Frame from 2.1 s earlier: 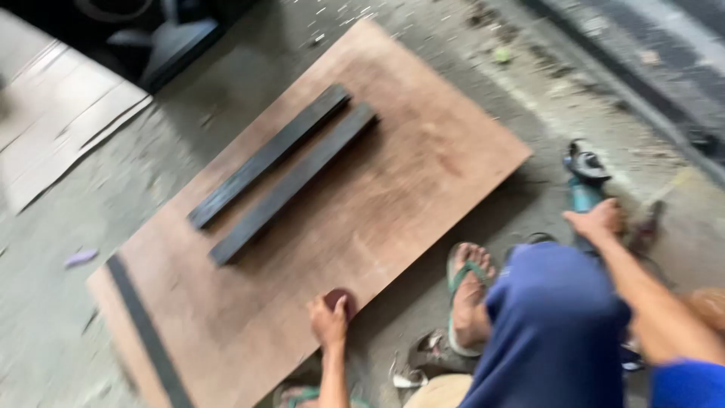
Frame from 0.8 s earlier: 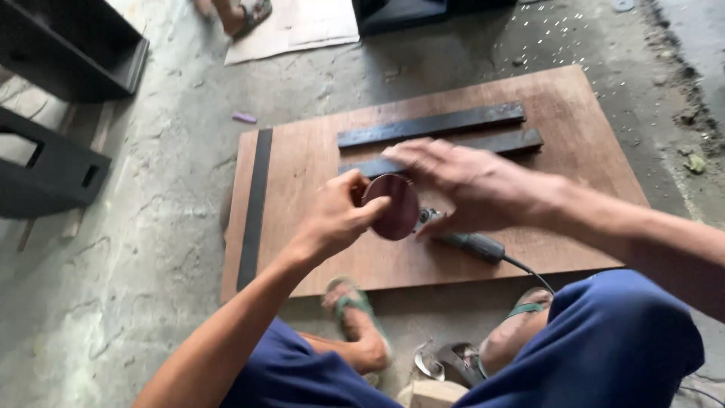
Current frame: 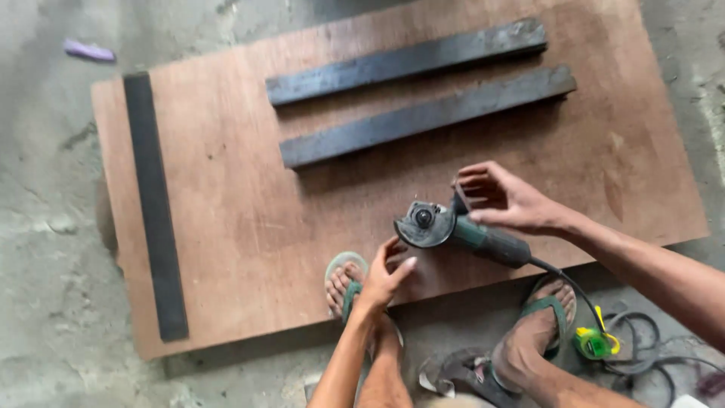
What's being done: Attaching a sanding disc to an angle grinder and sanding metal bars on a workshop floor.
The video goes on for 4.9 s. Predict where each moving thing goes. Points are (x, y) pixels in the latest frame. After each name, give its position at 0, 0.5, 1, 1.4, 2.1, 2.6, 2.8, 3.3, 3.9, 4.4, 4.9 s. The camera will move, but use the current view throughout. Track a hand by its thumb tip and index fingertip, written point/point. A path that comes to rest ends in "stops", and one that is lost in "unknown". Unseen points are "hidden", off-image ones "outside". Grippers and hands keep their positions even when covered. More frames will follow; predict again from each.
teal angle grinder: (467, 235) (480, 252) (482, 254) (472, 260) (479, 265) (480, 263) (478, 263) (479, 271) (479, 280) (473, 284) (449, 285)
round maroon sanding disc: (460, 199) (505, 228) (510, 229) (522, 159) (526, 189) (520, 199) (521, 205) (523, 214) (521, 220) (523, 207) (451, 181)
left hand: (415, 260)/(397, 239) (448, 270)/(430, 224) (478, 251)/(442, 219) (469, 257)/(448, 219) (498, 244)/(457, 204) (498, 252)/(455, 202) (503, 254)/(461, 204) (502, 260)/(462, 210) (500, 265)/(464, 216) (496, 269)/(459, 220) (456, 263)/(432, 236)
right hand: (473, 220)/(462, 170) (504, 238)/(516, 208) (521, 228)/(518, 203) (529, 194)/(533, 139) (528, 234)/(535, 179) (525, 227)/(525, 182) (533, 222)/(533, 186) (526, 218)/(538, 184) (530, 215)/(533, 167) (543, 212)/(576, 220) (489, 203)/(494, 158)

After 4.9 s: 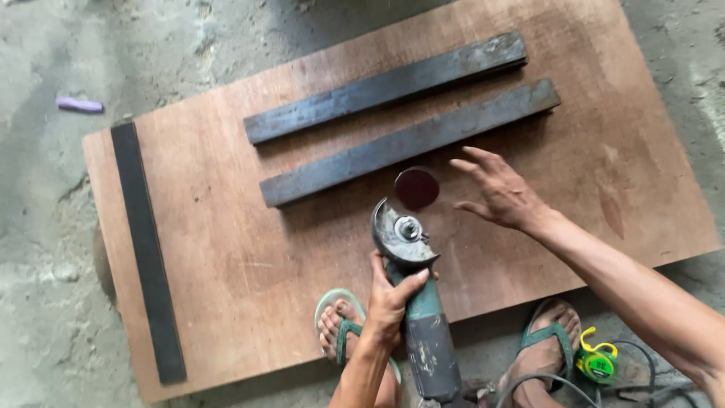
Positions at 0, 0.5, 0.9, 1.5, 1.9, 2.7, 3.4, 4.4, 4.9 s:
teal angle grinder: (423, 300) (425, 296) (430, 298) (440, 301) (438, 302) stops
round maroon sanding disc: (417, 188) (416, 190) (446, 204) (458, 227) (454, 229) (456, 237) (457, 237) stops
left hand: (424, 279)/(400, 250) (429, 281)/(396, 243) (437, 277)/(399, 237) (453, 277)/(406, 237) (447, 279)/(408, 241) (446, 283)/(409, 242) (449, 285)/(412, 243) stops
right hand: (458, 206)/(457, 161) (423, 207)/(425, 181) (456, 221)/(450, 199) (459, 277)/(454, 223) (459, 260)/(460, 227) (459, 239)/(464, 188) (459, 229)/(453, 210) (460, 236)/(482, 236) (463, 236)/(470, 217)

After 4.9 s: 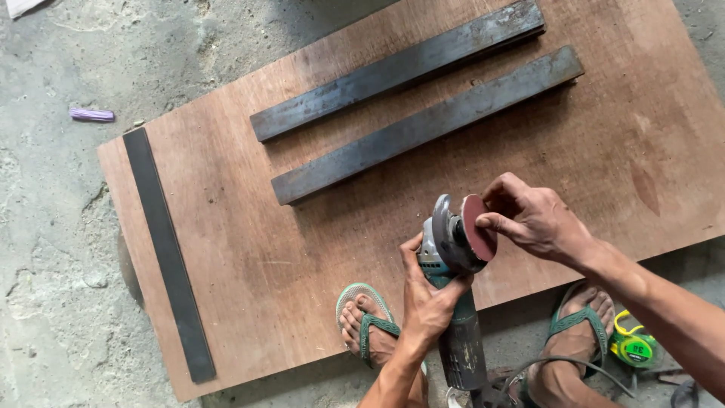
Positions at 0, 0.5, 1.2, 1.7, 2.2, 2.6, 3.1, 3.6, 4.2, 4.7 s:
teal angle grinder: (457, 298) (457, 299) (458, 299) (458, 299) (456, 296) (450, 292) (454, 293) (456, 293) (497, 283) (487, 312)
round maroon sanding disc: (478, 228) (483, 230) (484, 232) (481, 233) (484, 237) (486, 232) (490, 234) (486, 233) (560, 253) (541, 269)
left hand: (469, 276)/(429, 234) (472, 279)/(432, 237) (473, 280)/(433, 237) (472, 280)/(431, 238) (481, 279)/(429, 237) (467, 272)/(425, 234) (469, 278)/(430, 234) (473, 275)/(429, 235) (471, 261)/(489, 250) (462, 286)/(494, 256)
right hand: (481, 221)/(489, 200) (489, 224)/(479, 201) (489, 229)/(469, 201) (490, 232)/(475, 197) (482, 281)/(467, 210) (474, 250)/(484, 200) (525, 238)/(483, 196) (524, 199)/(524, 212) (578, 169)/(552, 228) (539, 194)/(528, 240)

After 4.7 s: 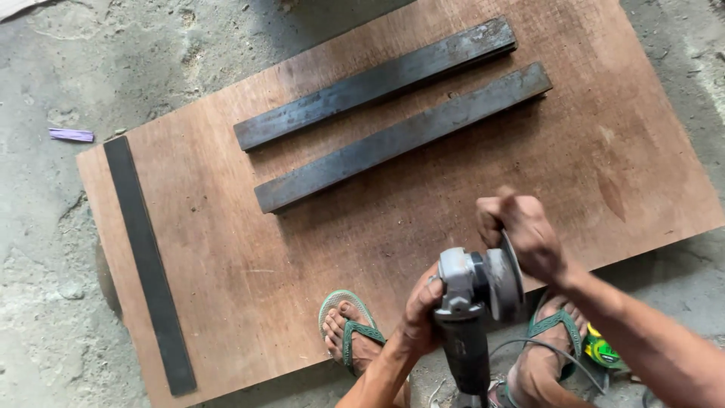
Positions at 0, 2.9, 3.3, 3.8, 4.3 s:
teal angle grinder: (464, 312) hidden outside outside (496, 244)
round maroon sanding disc: (512, 266) hidden hidden outside (459, 172)
left hand: (441, 287)/(470, 259) outside outside outside/(609, 393) (490, 210)/(457, 207)
right hand: (507, 195)/(499, 240) outside outside outside (470, 262)/(479, 204)

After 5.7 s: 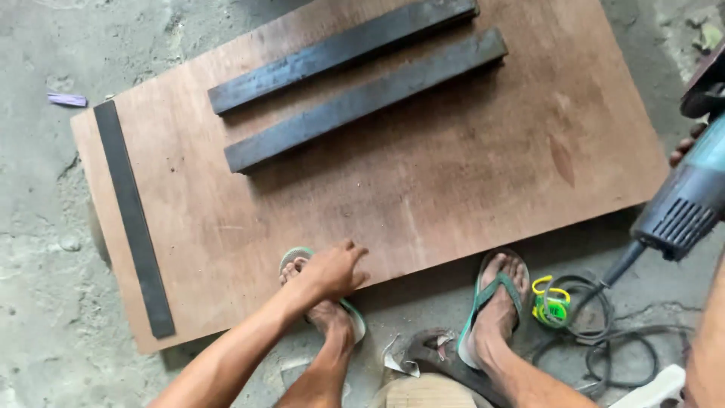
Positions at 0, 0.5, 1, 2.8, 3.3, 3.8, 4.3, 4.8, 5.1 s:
teal angle grinder: hidden (675, 182) (611, 183) hidden (662, 230) (698, 245) (702, 238) (666, 195) (667, 181)
round maroon sanding disc: hidden (674, 92) (594, 106) hidden (654, 148) (691, 153) (678, 140) (647, 106) (658, 88)
stack of flat steel bars: (367, 102) (367, 102) (367, 102) (347, 88) (351, 96) (344, 84) (341, 70) (352, 76) (352, 76)
single flat steel bar: (367, 99) (367, 99) (367, 99) (347, 86) (351, 95) (346, 83) (343, 69) (346, 70) (345, 63)
left hand: (361, 280)/(363, 257) (341, 143)/(323, 97) (357, 131)/(346, 98) (332, 124)/(315, 89) (323, 125)/(320, 84) (338, 109)/(320, 70) (337, 96)/(322, 56) (341, 99)/(327, 61) (326, 82)/(328, 73)

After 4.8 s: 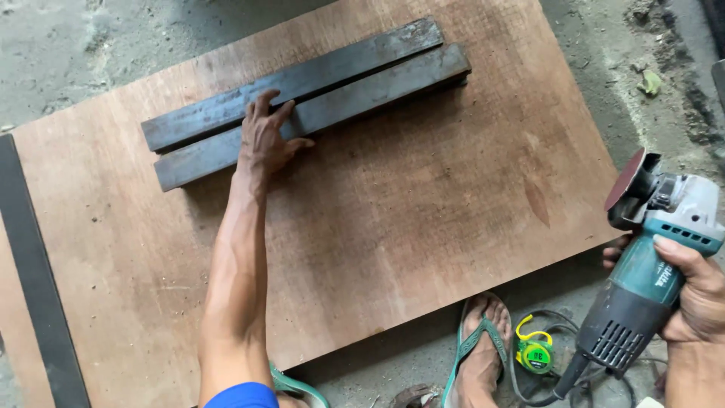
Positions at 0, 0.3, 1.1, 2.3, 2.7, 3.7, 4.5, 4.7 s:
teal angle grinder: (648, 266) (647, 253) (626, 247) (554, 249) (568, 232) (541, 201) (512, 212) (464, 227)
round maroon sanding disc: (624, 179) (634, 163) (637, 160) (541, 170) (536, 165) (499, 170) (470, 182) (429, 201)
single flat steel bar: (315, 113) (316, 109) (376, 228) (376, 228) (376, 228) (378, 224) (384, 223) (388, 225)
left hand: (308, 143)/(291, 101) (294, 127)/(298, 119) (380, 260)/(366, 233) (533, 345)/(525, 297) (565, 340)/(556, 299) (278, 292)/(257, 274) (282, 293)/(265, 276) (283, 294)/(266, 275)
right hand: (664, 247)/(631, 227) (666, 232)/(632, 215) (668, 230)/(624, 192) (569, 220)/(566, 214) (564, 214)/(577, 190) (512, 192)/(557, 167) (480, 204)/(516, 176) (438, 223)/(470, 192)

